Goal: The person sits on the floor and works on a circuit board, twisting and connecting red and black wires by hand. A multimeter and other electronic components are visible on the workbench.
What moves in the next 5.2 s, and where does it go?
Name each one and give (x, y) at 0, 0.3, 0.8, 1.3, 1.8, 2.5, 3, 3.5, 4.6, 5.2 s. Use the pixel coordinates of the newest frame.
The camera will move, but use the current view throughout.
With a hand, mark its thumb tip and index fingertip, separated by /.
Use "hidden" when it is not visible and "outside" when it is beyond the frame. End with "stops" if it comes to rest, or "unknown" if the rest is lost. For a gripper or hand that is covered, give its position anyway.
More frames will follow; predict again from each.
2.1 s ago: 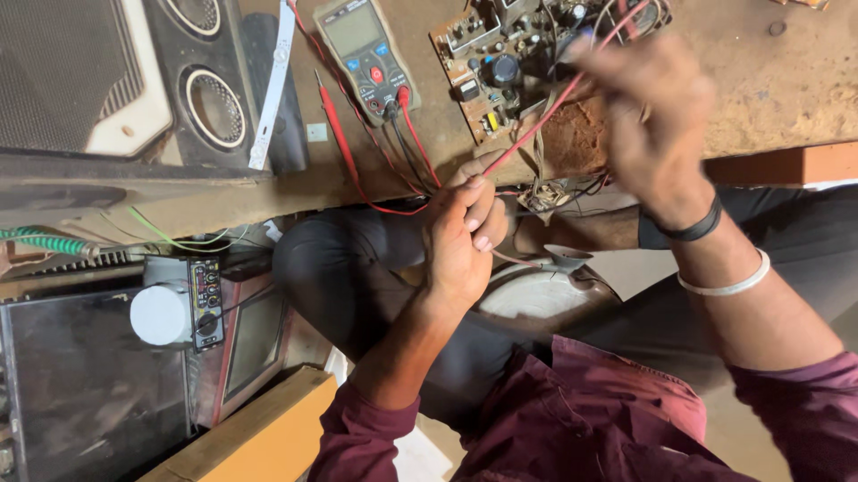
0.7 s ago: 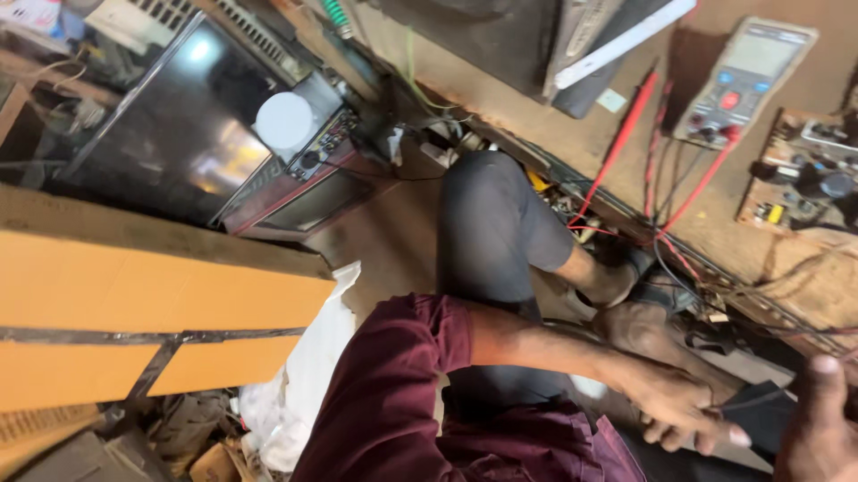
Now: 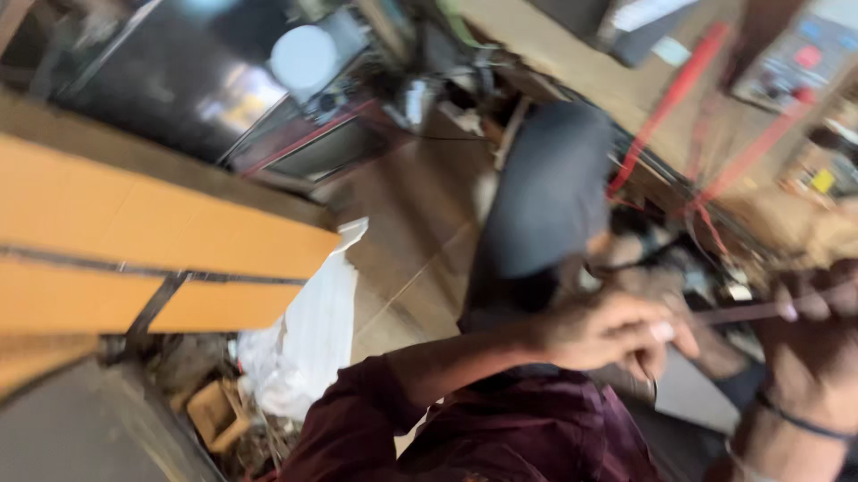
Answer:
red cable with grey suction cap: (737, 313) (629, 267) (610, 257) (532, 322) (447, 363) (707, 271) (825, 330) outside outside outside
small red blade cutter: hidden hidden hidden hidden hidden hidden hidden hidden (847, 357) (851, 378)
left hand: (660, 337)/(681, 348) (541, 294)/(554, 269) (549, 318)/(543, 288) (428, 403)/(386, 395) (432, 442)/(389, 437) (616, 372)/(621, 413) (748, 431)/(747, 439) (733, 391)/(724, 373) (775, 425)/(768, 410) outside/(745, 397)
right hand: (857, 294)/(844, 327) (773, 223)/(727, 251) (703, 199)/(672, 223) (540, 281)/(525, 283) (455, 381)/(458, 396) (686, 334)/(661, 296) (805, 358)/(784, 341) (842, 318)/(832, 313) (838, 343)/(805, 345) (832, 376)/(788, 378)

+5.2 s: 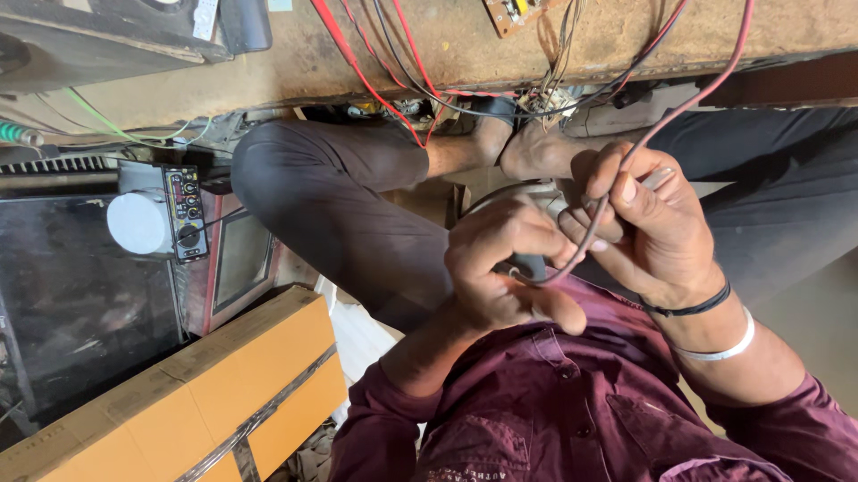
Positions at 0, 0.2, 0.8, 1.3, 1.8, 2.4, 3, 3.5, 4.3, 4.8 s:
red cable with grey suction cap: (646, 137) (617, 141) (640, 175) (653, 157) (624, 154) (616, 157) (591, 155) (590, 171) (601, 154) (613, 173)
small red blade cutter: (656, 179) (629, 180) (706, 151) (723, 134) (701, 102) (647, 119) (586, 192) (593, 157) (561, 233) (635, 135)
left hand: (584, 327)/(558, 250) (607, 295)/(561, 274) (589, 298)/(549, 307) (594, 304)/(549, 317) (584, 306)/(547, 316) (586, 309)/(553, 321) (571, 322)/(530, 329) (572, 326)/(528, 331) (508, 299)/(491, 302) (445, 250)/(450, 271)
right hand: (635, 186)/(605, 208) (612, 194)/(587, 208) (814, 110)/(686, 150) (736, 157)/(701, 110) (694, 121)/(722, 86) (670, 125)/(665, 111) (597, 193)/(584, 179) (596, 176)/(587, 161) (579, 206)/(572, 196) (637, 172)/(634, 156)

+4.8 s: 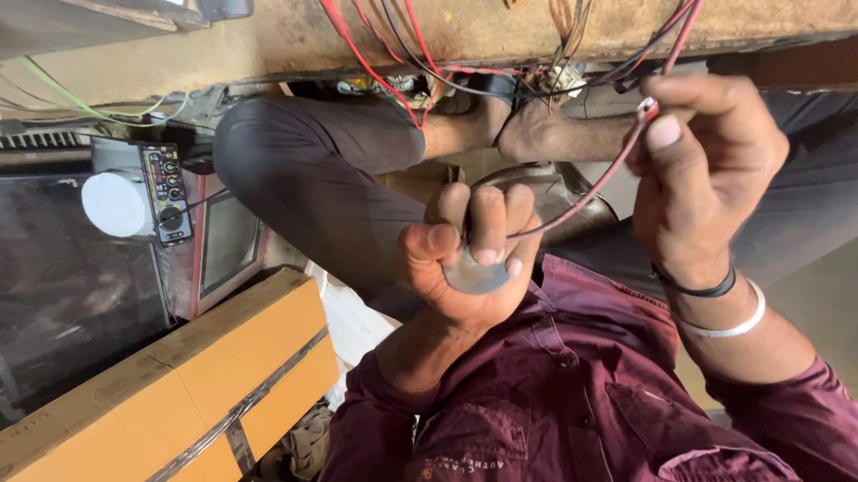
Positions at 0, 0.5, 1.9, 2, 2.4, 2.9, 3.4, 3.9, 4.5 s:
red cable with grey suction cap: (625, 154) (637, 132) (633, 118) (635, 124) (636, 124) (635, 126) (643, 134) (662, 134) (662, 141)
small red blade cutter: (648, 112) (591, 184) (605, 160) (582, 200) (603, 186) hidden hidden hidden hidden
left hand: (444, 236)/(449, 258) (450, 236)/(452, 255) (459, 250)/(460, 264) (474, 266)/(470, 271) (510, 307)/(485, 299) (512, 303)/(484, 299) (478, 286)/(474, 286) (498, 275)/(491, 281) (491, 269)/(488, 283)
right hand: (649, 153)/(646, 136) (626, 162)/(615, 153) (611, 180)/(606, 166) (604, 192)/(595, 181) (627, 189)/(612, 181) (621, 204)/(601, 199) (600, 222)/(583, 216) (610, 221)/(602, 216) (644, 220)/(629, 216)

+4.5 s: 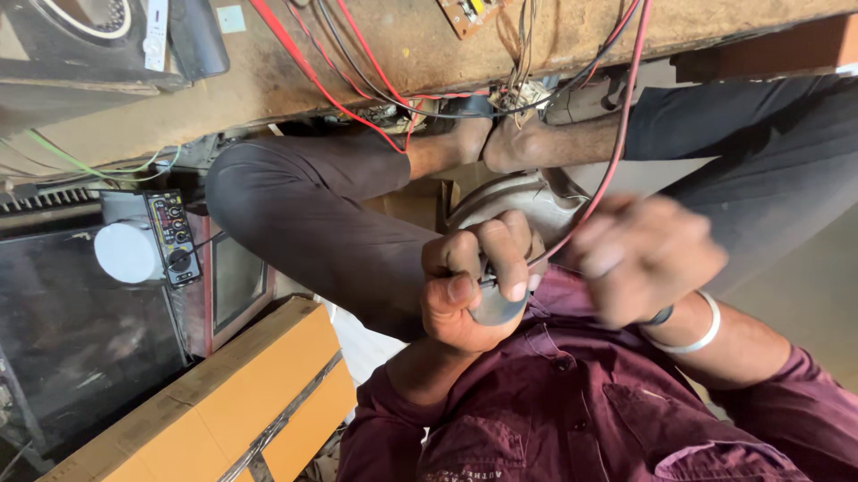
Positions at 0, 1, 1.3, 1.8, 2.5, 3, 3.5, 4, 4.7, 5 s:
red cable with grey suction cap: (618, 150) (603, 156) (596, 160) (563, 146) (584, 112) (561, 121) (558, 126) (562, 128) stops
small red blade cutter: hidden (624, 97) (620, 81) (590, 114) (544, 166) (607, 107) (568, 103) (575, 90) (563, 117) (562, 120)
left hand: (468, 286)/(471, 297) (485, 281)/(469, 283) (492, 266)/(482, 258) (552, 193)/(550, 157) (546, 179)/(536, 173) (528, 162)/(539, 144) (532, 170)/(530, 148) (530, 175)/(529, 156) (537, 176)/(536, 156) (537, 176)/(536, 156)
right hand: (614, 225)/(600, 222) (643, 105)/(621, 86) (639, 90)/(619, 63) (605, 118)/(591, 104) (558, 175)/(566, 123) (632, 113)/(633, 97) (602, 84)/(587, 74) (603, 72)/(585, 63) (597, 89)/(572, 93) (598, 91)/(577, 88)

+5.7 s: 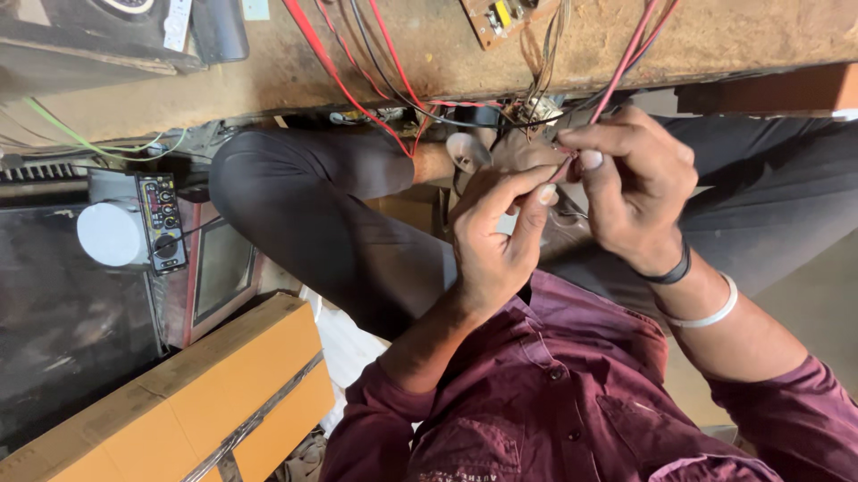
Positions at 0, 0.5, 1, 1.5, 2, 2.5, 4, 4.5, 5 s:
red cable with grey suction cap: (598, 112) (599, 114) (595, 113) (595, 111) (603, 107) (590, 123) (599, 116) (579, 111) (600, 100)
small red blade cutter: (568, 151) (563, 161) (575, 155) (575, 143) (583, 134) (597, 126) (569, 168) (596, 157) (730, 72)
left hand: (549, 186)/(548, 165) (551, 185)/(553, 164) (550, 190)/(552, 168) (548, 192)/(560, 176) (541, 187)/(566, 181) (546, 190)/(562, 178) (572, 197)/(555, 172) (517, 178)/(519, 178) (502, 180)/(519, 197)
right hand: (600, 129)/(583, 121) (597, 138)/(579, 130) (592, 155)/(577, 148) (594, 149)/(580, 141) (605, 138)/(591, 128) (619, 125)/(604, 114) (597, 170)/(621, 126) (609, 169)/(642, 123) (722, 94)/(743, 67)

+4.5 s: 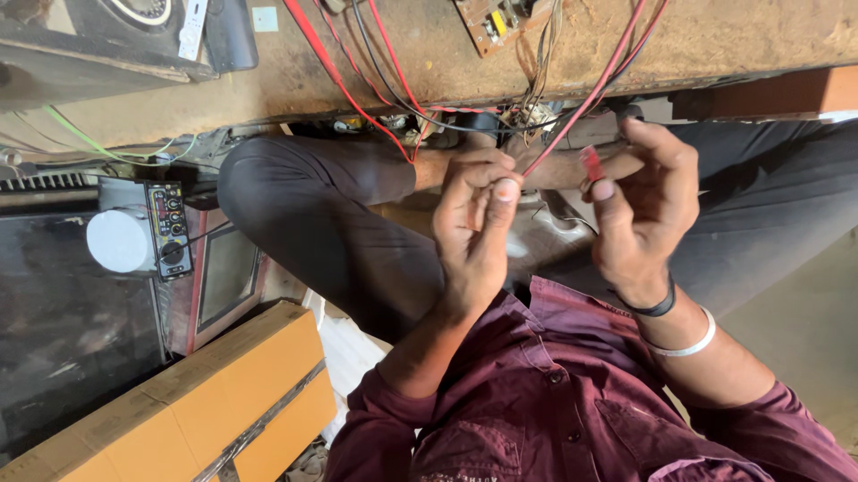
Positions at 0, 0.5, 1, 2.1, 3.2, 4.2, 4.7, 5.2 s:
red cable with grey suction cap: (574, 120) (593, 110) (620, 106) (580, 103) (600, 99) (605, 104) (611, 95) (601, 93)
small red blade cutter: (591, 165) (719, 82) (617, 128) (615, 119) hidden hidden (614, 60) hidden
left hand: (514, 186)/(516, 185) (500, 188)/(516, 204) (558, 196)/(587, 191) (555, 190)/(546, 192) (524, 183)/(517, 195) (529, 193)/(525, 204) stops
right hand: (603, 176)/(635, 132) (711, 104)/(731, 78) (619, 151)/(622, 122) (634, 120)/(640, 105) (689, 42)/(640, 40) (709, 48)/(671, 46) (688, 75)/(644, 60) (685, 40)/(627, 18)

